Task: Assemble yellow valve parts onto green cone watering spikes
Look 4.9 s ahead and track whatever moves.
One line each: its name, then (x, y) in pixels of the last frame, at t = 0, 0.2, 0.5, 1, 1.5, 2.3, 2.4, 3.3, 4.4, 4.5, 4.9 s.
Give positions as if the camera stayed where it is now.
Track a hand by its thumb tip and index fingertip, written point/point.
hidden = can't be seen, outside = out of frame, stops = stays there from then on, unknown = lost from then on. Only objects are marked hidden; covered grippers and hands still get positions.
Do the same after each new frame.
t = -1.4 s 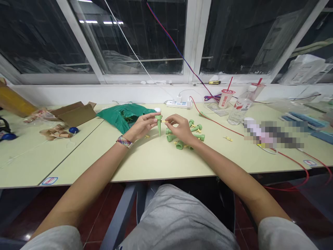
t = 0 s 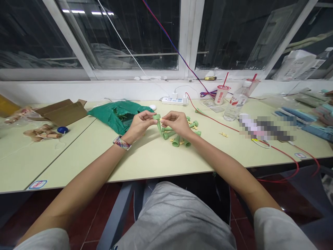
green cone watering spike: (158, 123) (158, 124) (159, 123) (160, 122) (159, 117) (171, 107) (175, 104) (166, 99) stops
yellow valve body: (161, 121) (161, 122) (162, 121) (164, 119) (163, 115) (176, 105) (179, 101) (170, 95) stops
small yellow valve screw: (221, 134) (221, 134) (221, 134) (221, 134) (224, 133) (223, 121) (215, 107) (171, 92) (167, 92) (166, 92) (169, 92)
left hand: (160, 123)/(156, 116) (159, 122)/(156, 117) (161, 123)/(157, 117) (162, 122)/(160, 113) (162, 118)/(159, 110) (175, 107)/(173, 98) (178, 105)/(176, 96) (172, 99)/(167, 91) (169, 96)/(164, 91) (168, 97)/(164, 94) (171, 97)/(165, 89)
right hand: (158, 121)/(163, 121) (159, 122)/(162, 122) (161, 122)/(163, 122) (166, 118)/(166, 116) (227, 131)/(227, 132) (221, 123)/(225, 121) (211, 110)/(215, 109) (175, 101)/(178, 94) (167, 98)/(172, 92) (168, 98)/(171, 93) (165, 91)/(174, 94)

